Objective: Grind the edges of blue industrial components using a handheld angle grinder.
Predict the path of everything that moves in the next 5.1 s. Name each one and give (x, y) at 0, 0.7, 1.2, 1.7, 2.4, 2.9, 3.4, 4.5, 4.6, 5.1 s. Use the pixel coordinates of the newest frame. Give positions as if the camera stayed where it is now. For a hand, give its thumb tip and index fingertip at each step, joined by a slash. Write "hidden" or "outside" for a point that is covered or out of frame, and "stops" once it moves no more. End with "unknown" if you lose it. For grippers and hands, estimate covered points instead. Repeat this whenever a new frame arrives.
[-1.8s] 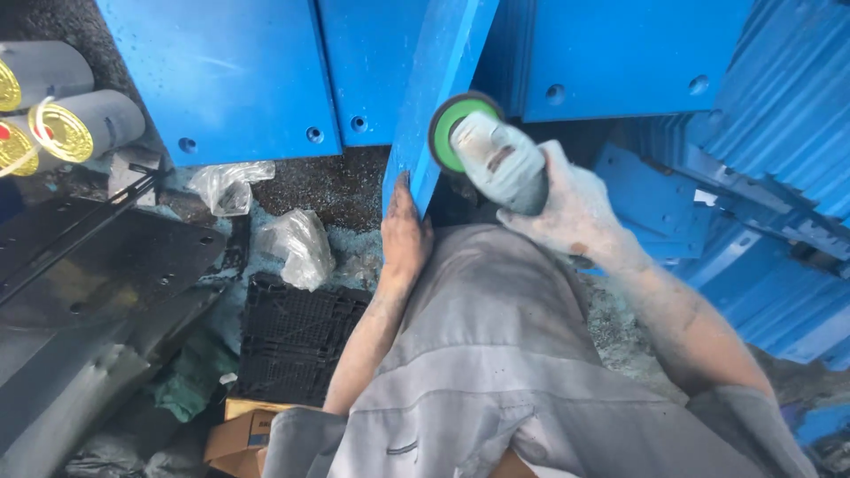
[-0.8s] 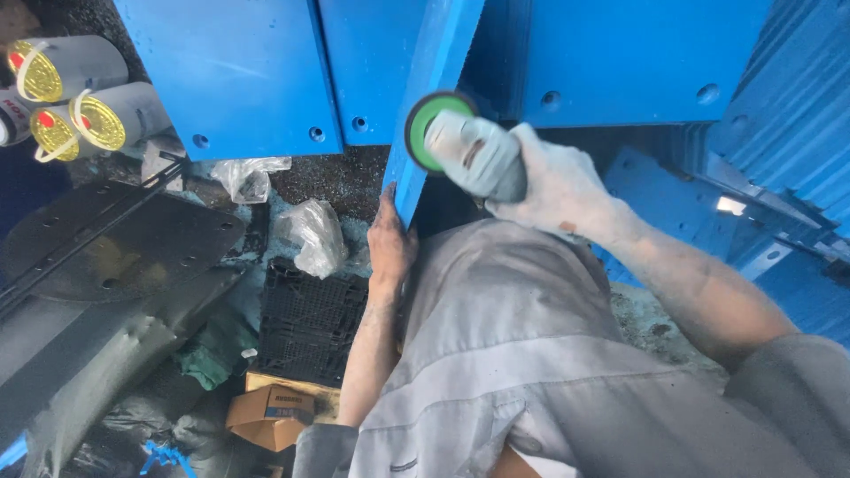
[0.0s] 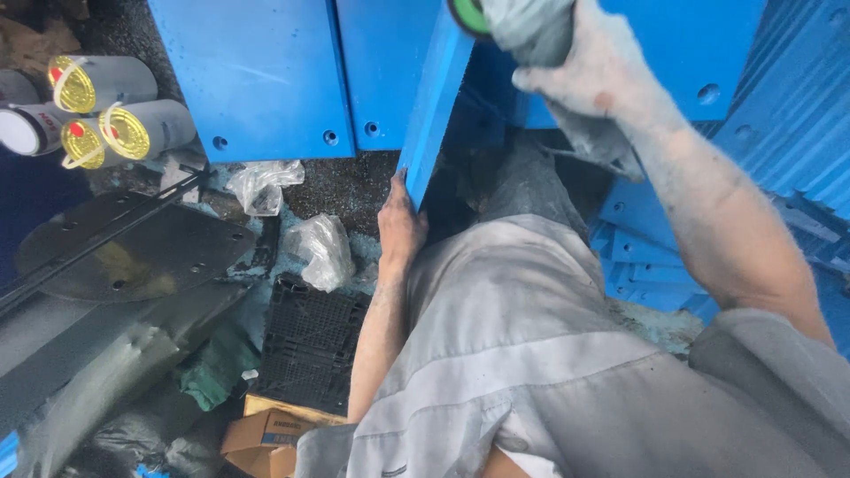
angle grinder with green disc: (538, 33) outside (723, 72) (799, 69) (630, 200) (514, 230) (510, 181) (547, 39) (707, 8) (550, 33)
blue square plate with corner holes: (438, 86) (438, 84) (485, 3) (466, 64) (450, 146) (456, 128) (435, 147) (450, 124) stops
left hand: (419, 209)/(400, 166) (419, 205)/(402, 168) (484, 19)/outside (437, 88)/(415, 75) (462, 195)/(425, 174) (491, 189)/(434, 158) (464, 190)/(427, 169) (456, 199)/(435, 168) (456, 196)/(435, 168) (459, 193)/(438, 166)
right hand: (515, 92)/(551, 24) (541, 55)/outside (695, 111)/(720, 54) (769, 98)/(792, 46) (614, 247)/(644, 182) (536, 273)/(545, 208) (537, 226)/(545, 148) (575, 110)/(577, 19) (580, 70)/outside (585, 99)/(588, 5)

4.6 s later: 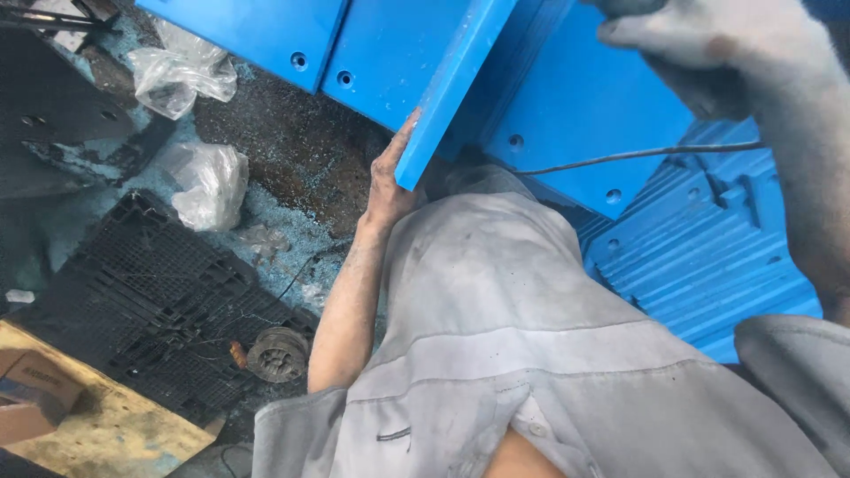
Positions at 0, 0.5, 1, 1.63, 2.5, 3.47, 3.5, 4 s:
angle grinder with green disc: (691, 73) (579, 33) (545, 90) outside hidden (666, 18) (677, 6) (651, 31)
blue square plate with corner holes: (454, 73) (450, 78) (451, 68) (468, 59) (479, 75) (512, 42) stops
left hand: (418, 153)/(416, 112) (422, 152)/(419, 112) (423, 154)/(418, 114) (432, 157)/(425, 117) (441, 161)/(439, 133) (470, 187)/(458, 135) stops
right hand: (588, 75)/(622, 11) (578, 104)/(614, 29) (563, 137)/(600, 55) (613, 39)/outside (592, 76)/(630, 3) (638, 86)/(691, 5) (645, 72)/outside (632, 95)/(673, 12)

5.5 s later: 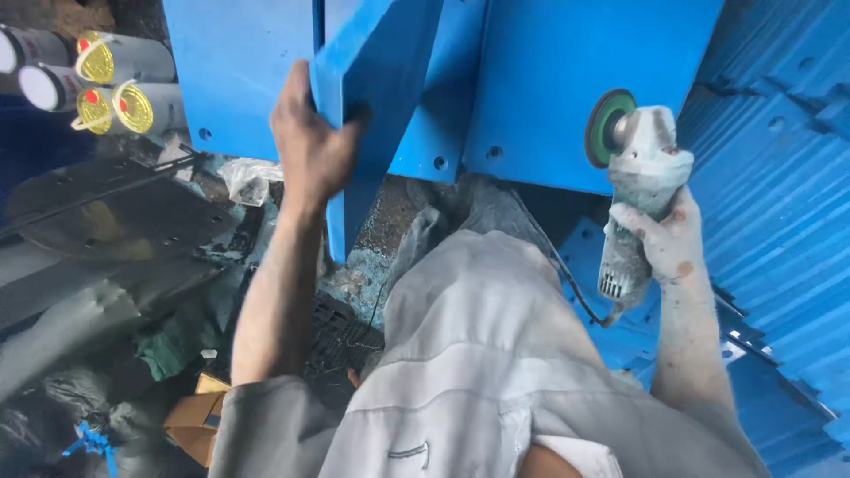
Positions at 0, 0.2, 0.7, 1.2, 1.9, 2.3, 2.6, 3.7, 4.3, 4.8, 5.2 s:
angle grinder with green disc: (643, 179) (624, 192) (490, 264) (373, 268) (351, 251) (354, 242) (342, 268) (413, 85) (369, 191) (407, 39) (411, 10)
blue square plate with corner holes: (379, 93) (370, 140) (370, 203) (346, 218) (346, 219) (347, 210) (344, 182) (350, 155) (363, 121) (362, 113) (363, 108)
left hand: (356, 106)/(330, 87) (350, 209)/(330, 189) (371, 258)/(348, 240) (350, 235)/(337, 223) (358, 233)/(339, 225) (360, 233)/(341, 225) (364, 240)/(340, 225) (349, 247)/(336, 224) (361, 237)/(335, 209) (353, 231)/(336, 209) (352, 234)/(335, 209)
right hand: (613, 213)/(636, 171) (593, 226)/(621, 179) (480, 297)/(495, 243) (389, 301)/(386, 258) (371, 276)/(360, 244) (375, 274)/(365, 239) (368, 291)/(349, 253) (418, 127)/(426, 66) (397, 227)/(396, 176) (408, 92)/(430, 27) (412, 81)/(432, 17)

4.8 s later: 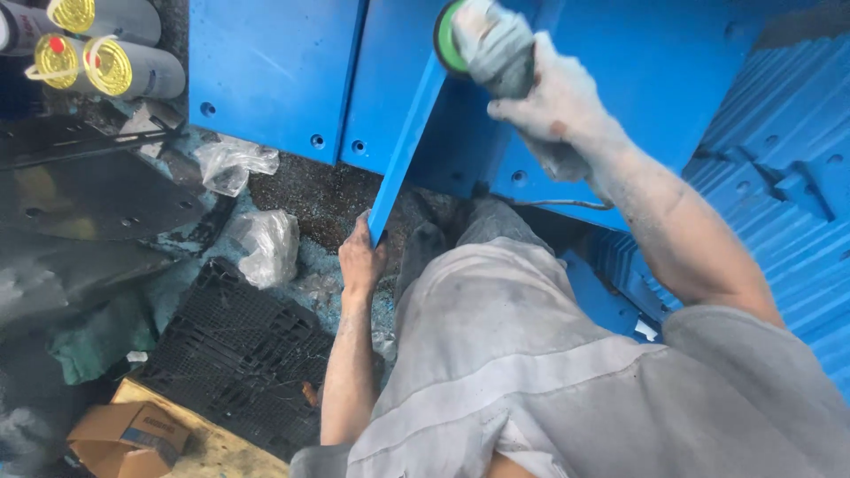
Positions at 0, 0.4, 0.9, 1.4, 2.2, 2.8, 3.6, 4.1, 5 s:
angle grinder with green disc: (505, 60) (516, 34) (483, 108) (630, 117) (685, 202) (530, 252) (605, 181) (621, 234) (639, 297)
blue square plate with corner holes: (414, 119) (416, 116) (417, 132) (435, 88) (471, 123) (427, 181) (440, 169) (459, 132) (453, 116)
left hand: (383, 236)/(369, 211) (381, 240)/(368, 211) (390, 242)/(375, 215) (403, 197)/(383, 167) (431, 218)/(413, 186) (404, 224)/(400, 198) (409, 225)/(408, 202) (406, 226)/(402, 194) (467, 112)/(446, 55)
right hand: (494, 109)/(528, 53) (501, 99)/(531, 44) (491, 157)/(515, 104) (607, 145)/(622, 103) (655, 234)/(671, 196) (515, 298)/(542, 241) (552, 186)/(584, 137) unknown

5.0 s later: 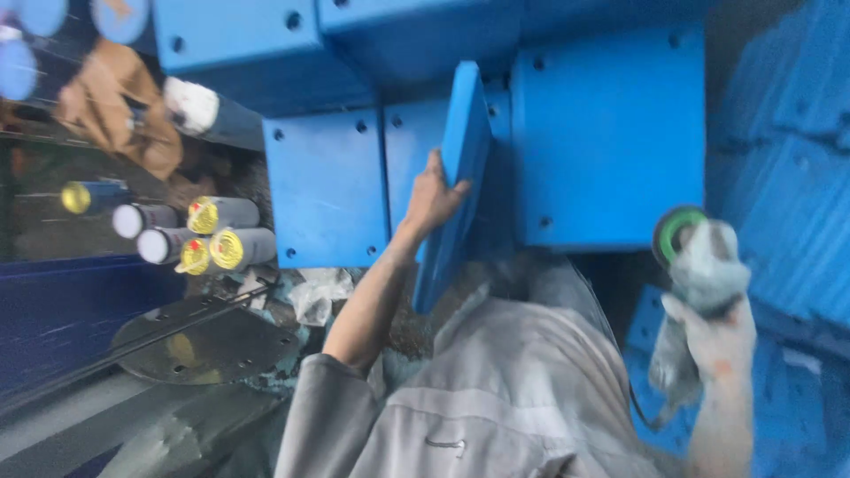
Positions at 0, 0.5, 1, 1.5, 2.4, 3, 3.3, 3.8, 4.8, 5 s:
angle grinder with green disc: (699, 285) (713, 311) (728, 338) (743, 364) outside (838, 430) (836, 397) (822, 393) (669, 338) (620, 332)
blue square plate with corner holes: (456, 186) (477, 179) (473, 200) (481, 235) (613, 201) (605, 185) (594, 183) (615, 168) (604, 160) (604, 160)
left hand: (465, 179)/(435, 147) (478, 125)/(450, 105) (489, 130)/(469, 117) (469, 189)/(464, 158) (646, 299)/(666, 285) (621, 304)/(614, 258) (566, 304)/(551, 255) (570, 252)/(564, 203) (464, 213)/(447, 209) (383, 265)/(368, 276)

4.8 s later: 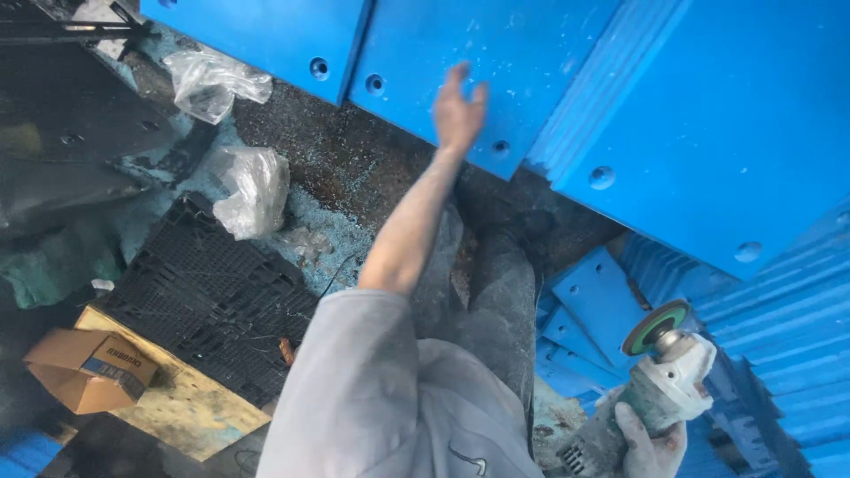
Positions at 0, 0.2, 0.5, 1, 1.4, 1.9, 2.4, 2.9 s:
angle grinder with green disc: (657, 392) (606, 356) (573, 343) (574, 352) (634, 376) (697, 407) (718, 404) (718, 427)
blue square plate with corner holes: (266, 29) (266, 29) (246, 33) outside (311, 88) (411, 161) (456, 177) (489, 149)
left hand: (485, 86)/(463, 63) (329, 98)/(300, 103) (315, 73)/(303, 86) (326, 111)/(319, 102) (314, 209)/(279, 188) (429, 240)/(374, 209) (493, 243)/(425, 193) (492, 270)/(467, 218)
right hand: (621, 406)/(645, 378) (574, 376)/(603, 348) (542, 370)/(575, 341) (537, 374)/(581, 339) (589, 400)/(635, 356) (663, 432)/(712, 381) (674, 428)/(723, 380) (675, 438)/(738, 406)

